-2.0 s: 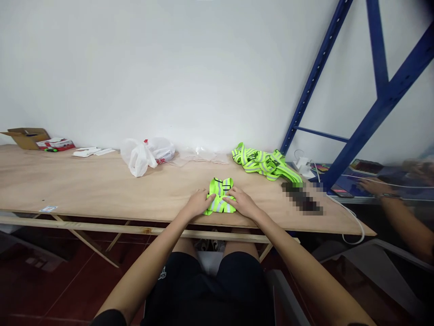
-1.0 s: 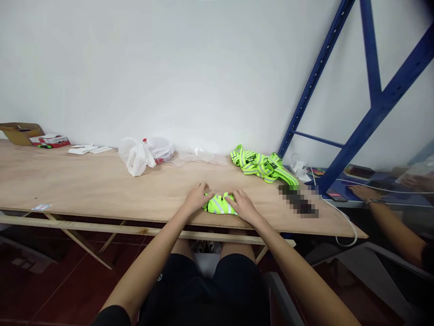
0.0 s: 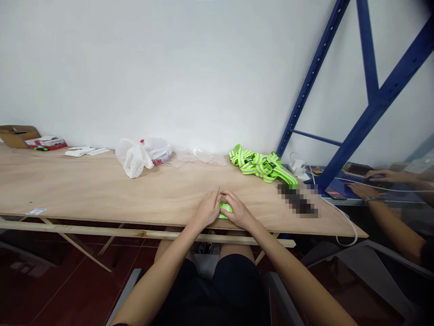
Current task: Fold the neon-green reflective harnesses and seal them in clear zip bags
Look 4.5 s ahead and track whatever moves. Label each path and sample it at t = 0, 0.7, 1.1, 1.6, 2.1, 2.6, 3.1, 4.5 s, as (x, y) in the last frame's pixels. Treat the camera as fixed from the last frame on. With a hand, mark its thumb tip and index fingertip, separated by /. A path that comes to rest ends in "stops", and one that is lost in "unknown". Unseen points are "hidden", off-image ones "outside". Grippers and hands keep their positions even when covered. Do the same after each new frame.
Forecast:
neon-green reflective harness: (224, 210) (221, 210) (219, 209) (218, 207) (217, 207) (214, 207) (216, 208) (235, 209)
clear zip bag: (176, 162) (176, 162) (176, 162) (176, 162) (176, 162) (176, 162) (177, 163) (201, 199)
left hand: (220, 197)/(222, 189) (215, 205)/(222, 185) (216, 197)/(220, 195) (215, 200)/(219, 193) (216, 199)/(214, 194) (180, 175)/(182, 169) (175, 171)/(173, 166) (220, 211)/(223, 182)
right hand: (221, 208)/(219, 204) (215, 218)/(213, 199) (216, 216)/(213, 206) (215, 218)/(216, 190) (213, 217)/(211, 190) (213, 217)/(211, 199) (215, 216)/(210, 199) (235, 216)/(232, 199)

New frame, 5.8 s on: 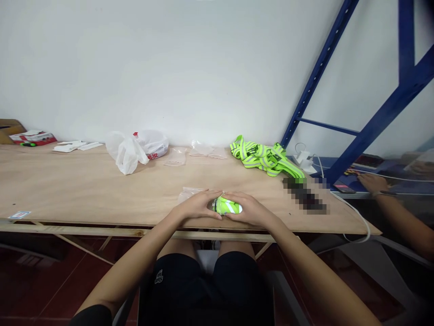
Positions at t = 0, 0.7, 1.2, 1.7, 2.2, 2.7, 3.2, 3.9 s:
neon-green reflective harness: (228, 206) (219, 198) (231, 188) (227, 190) (214, 194) (212, 194) (205, 192) (206, 189)
clear zip bag: (197, 201) (191, 194) (205, 169) (200, 173) (196, 184) (195, 188) (180, 183) (204, 188)
left hand: (223, 220)/(229, 193) (223, 217)/(220, 178) (219, 192)/(218, 188) (228, 185)/(225, 184) (225, 193)/(220, 185) (222, 196)/(219, 189) (212, 190)/(205, 184) (230, 202)/(224, 190)
right hand: (227, 214)/(220, 196) (216, 205)/(215, 188) (227, 193)/(232, 176) (224, 195)/(237, 186) (222, 206)/(215, 191) (231, 201)/(222, 196) (219, 213)/(223, 194) (225, 209)/(222, 193)

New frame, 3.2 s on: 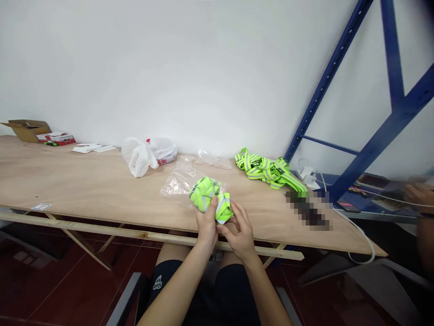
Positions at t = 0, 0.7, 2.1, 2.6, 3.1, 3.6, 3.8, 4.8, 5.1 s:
neon-green reflective harness: (211, 198) (212, 195) (238, 247) (224, 250) (229, 253) (219, 254) (222, 252) (216, 253) (224, 257)
clear zip bag: (190, 187) (211, 193) (238, 246) (224, 248) (230, 252) (219, 253) (222, 251) (216, 251) (224, 255)
left hand: (218, 196)/(211, 190) (234, 209)/(229, 197) (217, 221)/(215, 218) (208, 218)/(209, 221) (214, 229)/(211, 234) (212, 226)/(211, 234) (213, 234)/(211, 239) (206, 233)/(206, 238) (210, 237)/(211, 241)
right hand: (223, 219)/(228, 201) (229, 216)/(227, 200) (246, 214)/(242, 216) (250, 221)/(244, 226) (246, 224)/(243, 230) (234, 229)/(231, 234) (231, 231)/(230, 238) (230, 231)/(233, 241) (230, 232)/(234, 242)

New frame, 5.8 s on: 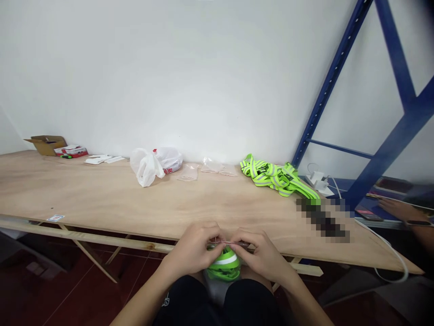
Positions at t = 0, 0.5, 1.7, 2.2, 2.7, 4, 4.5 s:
neon-green reflective harness: (224, 265) (233, 259) (224, 266) (225, 267) (232, 277) (236, 277) (233, 267)
clear zip bag: (224, 264) (233, 258) (224, 264) (225, 265) (233, 274) (236, 275) (233, 266)
left hand: (224, 244)/(223, 248) (215, 233)/(215, 238) (219, 235)/(216, 240) (221, 236)/(219, 242) (226, 242)/(225, 247) (228, 243)/(229, 247) (225, 237)/(225, 240)
right hand: (231, 244)/(230, 251) (243, 235)/(241, 243) (244, 241)/(243, 245) (243, 241)/(242, 243) (243, 240)/(242, 245) (241, 243)/(241, 249) (240, 241)/(237, 245)

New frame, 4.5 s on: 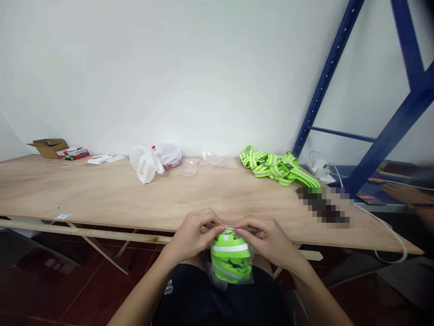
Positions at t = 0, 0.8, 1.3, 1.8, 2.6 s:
neon-green reflective harness: (231, 256) (238, 200) (216, 183) (191, 167) (195, 163)
clear zip bag: (231, 255) (238, 202) (217, 185) (191, 168) (194, 164)
white plastic bag with red print: (155, 160) (155, 160) (155, 160) (155, 160) (146, 158)
left hand: (222, 228)/(223, 231) (186, 177)/(186, 174) (183, 173)/(183, 167) (179, 170)/(182, 165) (171, 165)/(164, 161)
right hand: (237, 231)/(234, 236) (247, 214)/(242, 212) (225, 192)/(216, 187) (195, 174)/(189, 170) (195, 172)/(193, 164)

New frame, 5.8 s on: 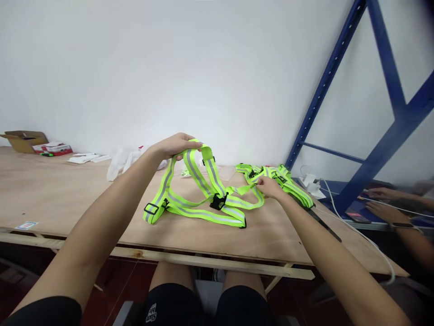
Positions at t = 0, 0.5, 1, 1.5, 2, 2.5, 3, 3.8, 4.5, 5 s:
neon-green reflective harness: (203, 192) (209, 187) (207, 184) (205, 190) (207, 192) (207, 192) (206, 198) (209, 195) (210, 193) (212, 187)
left hand: (206, 148)/(200, 152) (221, 158)/(223, 157) (216, 151)/(220, 148) (211, 153)/(212, 142) (220, 154)/(224, 142) (222, 156)/(223, 145) (217, 163)/(218, 157) (207, 159)/(208, 156) (207, 153)/(206, 154) (207, 144)/(209, 142)
right hand: (260, 189)/(257, 187) (233, 176)/(233, 169) (233, 188)/(238, 182) (242, 219)/(240, 219) (219, 195)/(216, 179) (225, 193)/(225, 194) (218, 207)/(216, 199) (236, 191)/(231, 188) (249, 184)/(245, 183) (253, 182)/(233, 190)

